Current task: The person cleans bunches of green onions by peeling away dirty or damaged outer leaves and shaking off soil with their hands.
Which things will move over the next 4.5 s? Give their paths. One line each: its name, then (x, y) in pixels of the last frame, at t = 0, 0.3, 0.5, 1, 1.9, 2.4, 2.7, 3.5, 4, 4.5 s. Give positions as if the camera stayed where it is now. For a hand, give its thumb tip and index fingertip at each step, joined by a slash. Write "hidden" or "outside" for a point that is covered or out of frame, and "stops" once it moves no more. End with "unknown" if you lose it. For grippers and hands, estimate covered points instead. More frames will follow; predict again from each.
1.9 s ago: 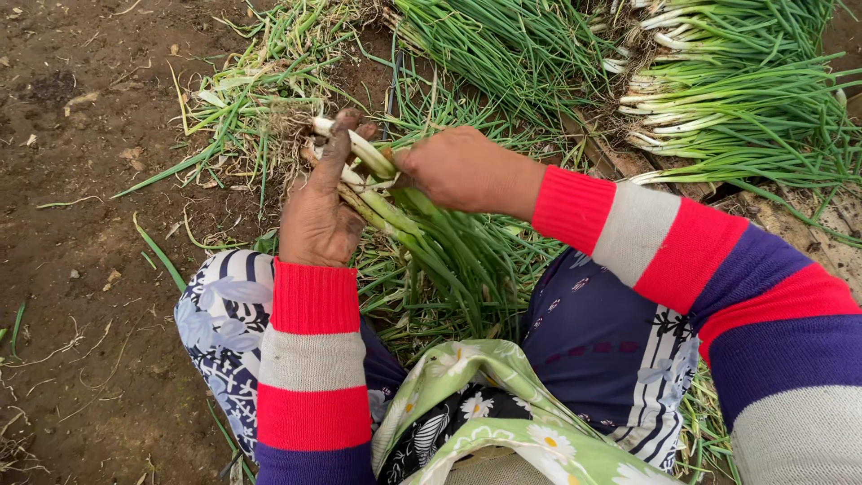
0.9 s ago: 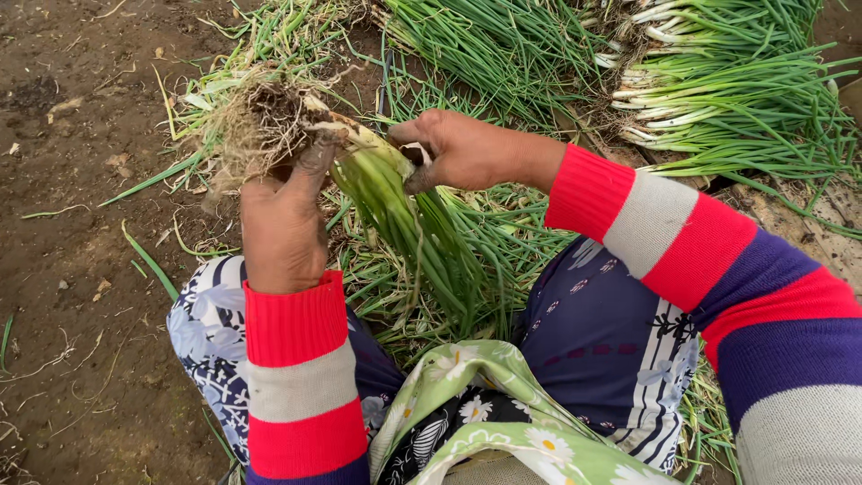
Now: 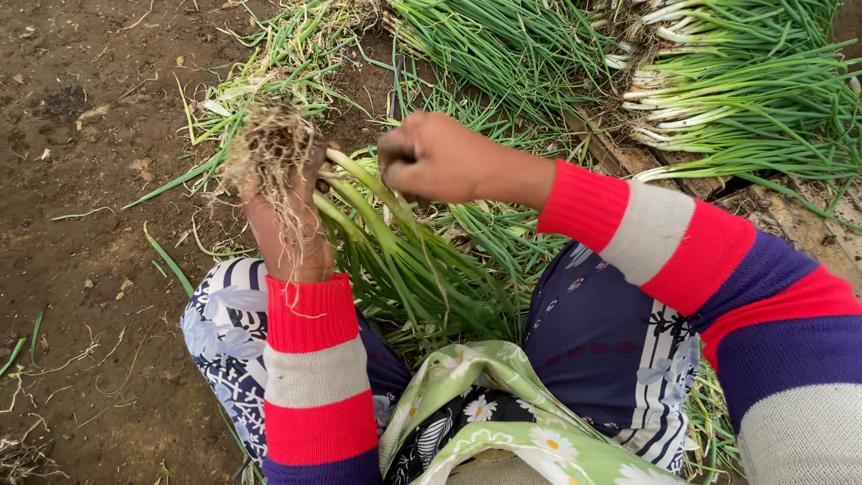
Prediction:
bunch of green onions with white stalks: (377, 236) (404, 237) (413, 238) (408, 252) (389, 275) (398, 269) (381, 265) (366, 214) (483, 149) (539, 127)
left hand: (280, 153)/(278, 133) (333, 195)/(348, 138) (367, 162)/(373, 148) (353, 135)/(369, 173) (306, 150)/(370, 195) (340, 148)/(380, 183) (351, 186)/(343, 136) (218, 116)/(286, 52) (330, 54)/(345, 96) (250, 136)/(240, 111)
right hand: (390, 177)/(390, 190) (417, 55)/(424, 57) (422, 32)/(430, 38) (364, 199)/(388, 174) (370, 114)/(407, 142) (350, 134)/(387, 158) (480, 46)/(477, 53) (381, 230)/(355, 181) (450, 152)/(431, 142) (516, 82)/(484, 102)

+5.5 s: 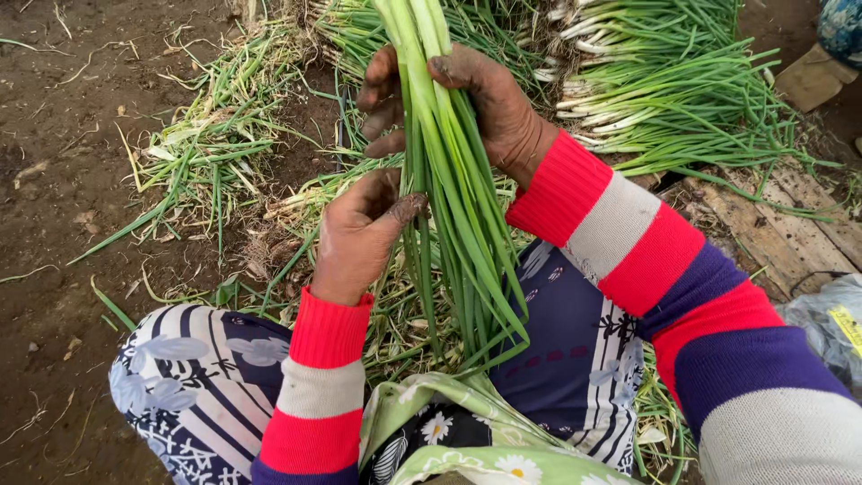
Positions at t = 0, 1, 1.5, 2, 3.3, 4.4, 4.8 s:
bunch of green onions with white stalks: (444, 141) (432, 155) (465, 139) (453, 104) (215, 123) (264, 113) (266, 141)
left hand: (421, 210)/(417, 189) (356, 187)/(364, 189) (127, 182)/(159, 203) (316, 208)/(304, 175) (155, 73)/(160, 47) (255, 122)/(286, 65) (250, 105)/(239, 94)
right hand: (434, 85)/(376, 89) (398, 124)/(391, 106) (444, 122)/(421, 107) (418, 73)/(424, 55) (339, 177)/(314, 172) (304, 170)/(321, 163) (302, 128)/(306, 145)

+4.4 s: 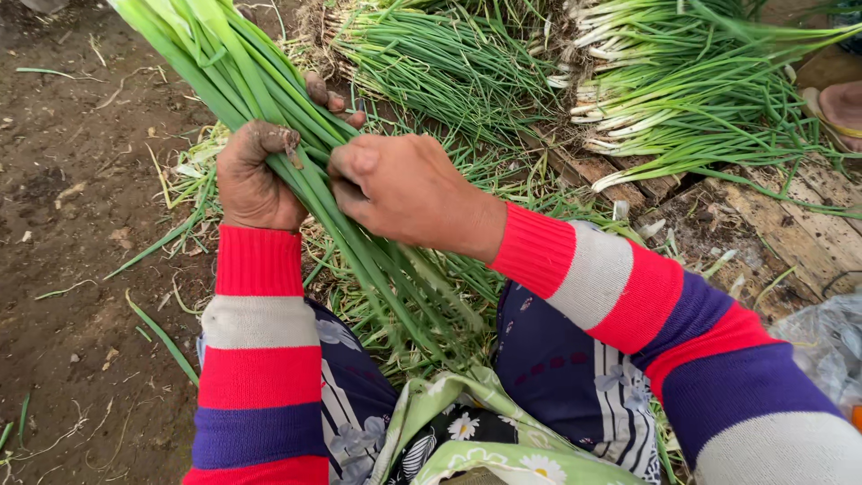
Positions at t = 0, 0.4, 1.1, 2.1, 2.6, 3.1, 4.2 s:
bunch of green onions with white stalks: (296, 141) (296, 165) (246, 159) (191, 174) (197, 155) (233, 147) (221, 155)
left hand: (289, 151)/(316, 95) (281, 133)/(271, 123) (202, 98)/(199, 91) (88, 136)/(88, 152) (112, 140)/(111, 161) (163, 121)/(156, 144) (109, 145)/(115, 159)
right hand: (334, 193)/(349, 186) (336, 157)/(340, 173) (408, 38)/(437, 85) (404, 205)/(444, 214) (459, 114)/(458, 116) (355, 181)/(360, 172) (381, 210)/(394, 238)

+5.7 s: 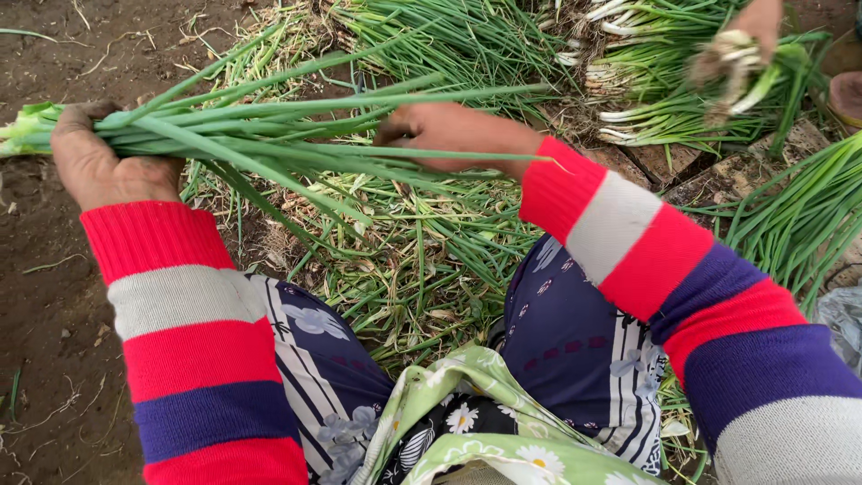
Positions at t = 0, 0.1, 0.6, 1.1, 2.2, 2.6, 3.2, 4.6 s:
bunch of green onions with white stalks: (215, 132) (215, 129) (200, 135) (162, 126) (225, 126) (190, 135) (181, 136) (133, 106)
left hand: (108, 111)/(102, 130) (112, 107)/(105, 129) (89, 111)/(80, 136) (26, 144)/(43, 148) (114, 138)/(119, 125) (78, 149)/(67, 187) (67, 150)/(60, 187) (129, 131)/outside
right hand: (391, 158)/(383, 173) (374, 172)/(356, 164) (357, 170)/(334, 166) (412, 68)/(402, 61) (359, 131)/(362, 122) (459, 12)/(462, 53) (467, 37)/(458, 47) (447, 39)/(443, 33)

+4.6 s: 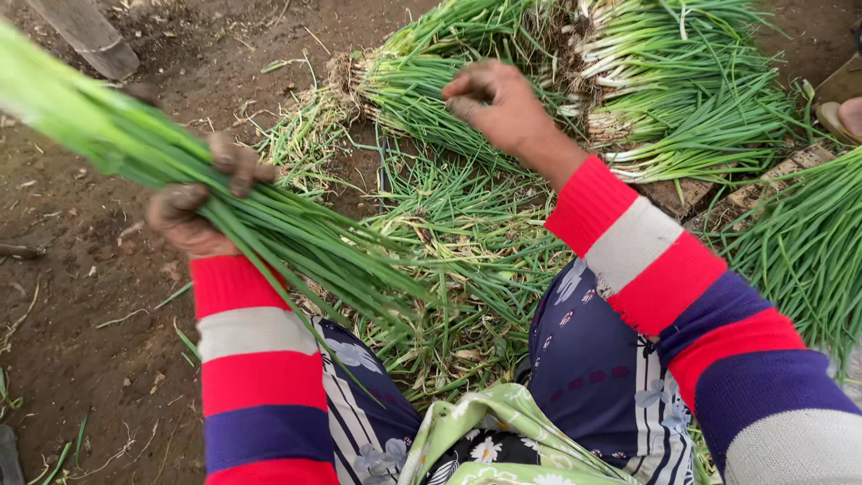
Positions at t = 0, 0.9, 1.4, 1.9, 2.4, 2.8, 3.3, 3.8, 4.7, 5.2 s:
bunch of green onions with white stalks: (209, 182) (201, 203) (366, 169) (535, 161) (596, 236) (740, 231) (739, 209) (739, 209) (739, 209) hidden
bunch of green onions with muddy roots: (431, 209) (431, 209) (431, 209) (431, 209) (431, 209) (431, 209) (431, 209) (431, 209) (387, 201) (440, 238)
left hand: (204, 201)/(149, 107) (158, 208)/(167, 197) (383, 196)/(375, 166) (533, 196)/(486, 130) (493, 288)/(504, 267) (499, 355)/(505, 332) (413, 268)/(415, 278) (352, 265)/(341, 240) (326, 236)/(313, 222) (287, 124)/(318, 142)
right hand: (450, 110)/(447, 106) (413, 187)/(416, 192) (404, 138)/(397, 123) (494, 157)/(495, 152) (604, 214)/(604, 220) (718, 180)/(732, 179) (623, 199)/(622, 191) (492, 240)/(477, 234) (553, 235)/(558, 221) (397, 261)/(381, 213)

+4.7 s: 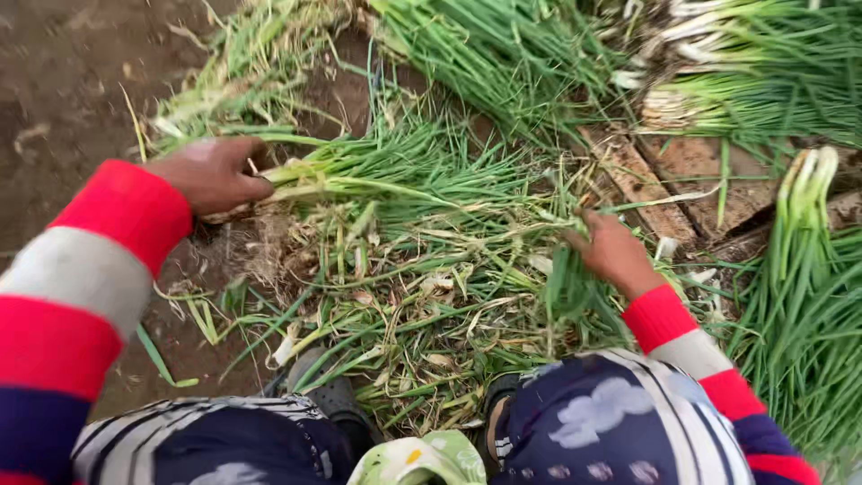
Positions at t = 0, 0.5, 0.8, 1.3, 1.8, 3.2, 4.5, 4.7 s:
bunch of green onions with muddy roots: (370, 168) (436, 280) (388, 232) (371, 239) (357, 221) (388, 220) (380, 177) (391, 177)
left hand: (279, 206)/(266, 177) (108, 162)/(225, 166) (198, 121)/(151, 32) (249, 98)/(250, 76) (214, 63)/(251, 53) (267, 98)/(144, 65) (146, 76)/(54, 58) (241, 137)/(180, 110)
right hand: (566, 239)/(575, 220) (360, 389)/(345, 297) (315, 276)/(357, 250) (354, 244)/(365, 253) (384, 135)/(393, 149) (333, 282)/(360, 228) (396, 192)/(407, 193) (388, 179)/(414, 188)

